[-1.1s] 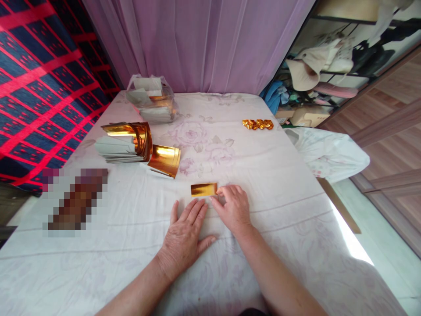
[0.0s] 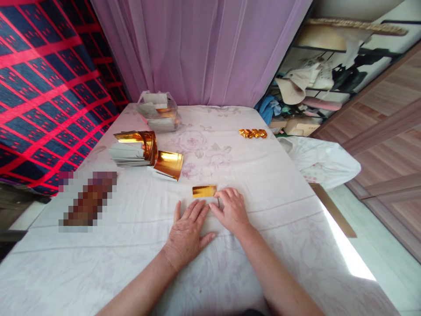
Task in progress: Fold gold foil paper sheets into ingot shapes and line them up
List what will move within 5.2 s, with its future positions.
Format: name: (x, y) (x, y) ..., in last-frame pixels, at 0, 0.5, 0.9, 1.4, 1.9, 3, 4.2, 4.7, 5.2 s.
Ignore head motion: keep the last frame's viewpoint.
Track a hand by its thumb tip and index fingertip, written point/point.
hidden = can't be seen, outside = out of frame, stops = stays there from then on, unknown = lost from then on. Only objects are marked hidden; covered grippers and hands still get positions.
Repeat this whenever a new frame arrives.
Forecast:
left hand: (216, 234)/(210, 207) (215, 233)/(210, 207) (216, 233)/(210, 207) (214, 232)/(211, 208) (212, 232)/(208, 209) (200, 234)/(196, 211) (202, 232)/(197, 213) (206, 230)/(202, 210) (206, 228)/(203, 210)
right hand: (212, 203)/(215, 199) (219, 204)/(214, 200) (221, 195)/(214, 192) (215, 201)/(210, 200) (215, 202)/(210, 201) (216, 202)/(210, 201) (217, 205)/(212, 205) (221, 205)/(213, 204) (221, 204)/(213, 204)

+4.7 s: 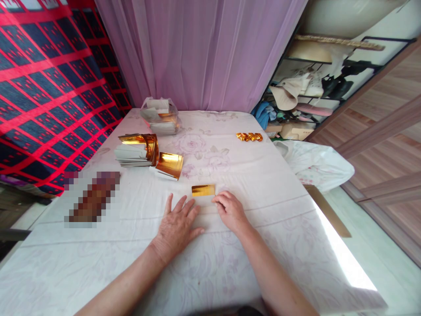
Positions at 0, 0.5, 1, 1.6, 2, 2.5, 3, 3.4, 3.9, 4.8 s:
left hand: (204, 227)/(201, 208) (205, 224)/(202, 208) (194, 222)/(197, 208) (194, 219)/(197, 208) (194, 222)/(197, 208) (194, 222)/(199, 206) (194, 221)/(194, 195) (194, 221)/(193, 195) (195, 223)/(197, 205) (194, 223)/(196, 207)
right hand: (219, 203)/(211, 203) (219, 203)/(211, 203) (219, 203)/(212, 203) (212, 204)/(214, 204) (215, 202)/(213, 193) (215, 203)/(213, 197) (216, 204)/(213, 197) (220, 207)/(213, 202) (216, 204)/(216, 214) (221, 199)/(221, 201)

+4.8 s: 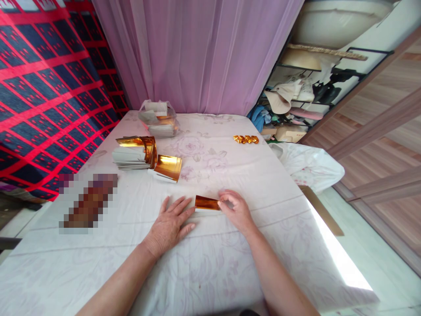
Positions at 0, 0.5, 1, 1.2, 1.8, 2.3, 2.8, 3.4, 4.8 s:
gold foil paper sheet: (208, 204) (208, 200) (203, 196) (204, 196) (196, 199) (202, 193) (202, 207) stops
left hand: (194, 225)/(195, 210) (190, 215)/(195, 208) (208, 215)/(208, 204) (208, 215)/(207, 204) (199, 208)/(199, 204) (189, 203)/(189, 203) (192, 207)/(189, 201) (198, 217)/(201, 210) (204, 224)/(203, 208)
right hand: (220, 201)/(219, 203) (220, 201)/(220, 203) (214, 202)/(214, 200) (212, 203)/(211, 201) (206, 204)/(197, 202) (213, 197)/(211, 191) (210, 201)/(212, 209) (211, 202)/(214, 209) (216, 217)/(210, 214)

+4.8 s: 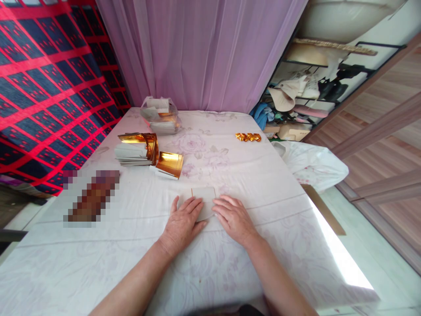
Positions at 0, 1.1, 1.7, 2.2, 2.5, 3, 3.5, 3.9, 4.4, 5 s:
left hand: (205, 220)/(204, 205) (194, 205)/(196, 203) (202, 217)/(206, 204) (213, 229)/(211, 207) stops
right hand: (217, 213)/(211, 211) (214, 200)/(215, 205) (214, 200)/(215, 205) (213, 199)/(215, 204) (213, 199)/(215, 204) (213, 198)/(215, 204) (213, 199)/(215, 204) (213, 198)/(215, 202) (215, 198)/(212, 200) (213, 202)/(212, 199)

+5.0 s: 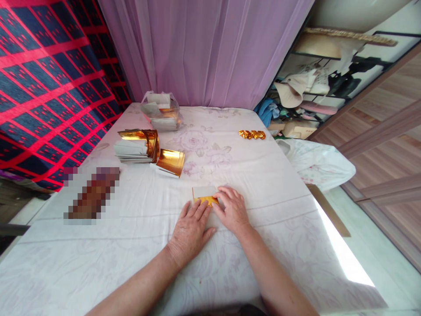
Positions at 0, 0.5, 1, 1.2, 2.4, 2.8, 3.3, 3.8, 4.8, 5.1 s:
left hand: (214, 228)/(211, 207) (214, 227)/(211, 207) (214, 227)/(211, 207) (214, 226)/(212, 207) (204, 225)/(203, 208) (201, 223)/(200, 208) (200, 222)/(200, 208) (205, 226)/(204, 208) (198, 220)/(197, 209) (200, 221)/(198, 210)
right hand: (215, 202)/(213, 198) (217, 203)/(213, 198) (225, 204)/(215, 193) (227, 201)/(218, 192) (214, 202)/(212, 200) (211, 203)/(212, 201) (210, 203)/(210, 201) (214, 203)/(209, 200) (215, 203)/(210, 201) (207, 203)/(210, 201)

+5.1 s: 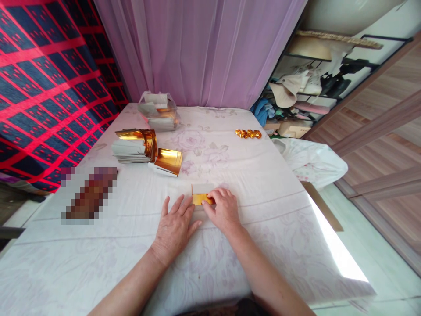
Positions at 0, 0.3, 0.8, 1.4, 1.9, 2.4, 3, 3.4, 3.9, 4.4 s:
right hand: (205, 201)/(208, 199) (202, 202)/(207, 199) (215, 202)/(209, 200) (221, 204)/(209, 201) (209, 201)/(208, 202) (217, 200)/(208, 201) (221, 204)/(209, 203) (216, 202)/(207, 201) (207, 212)/(200, 205) (209, 212)/(204, 204)

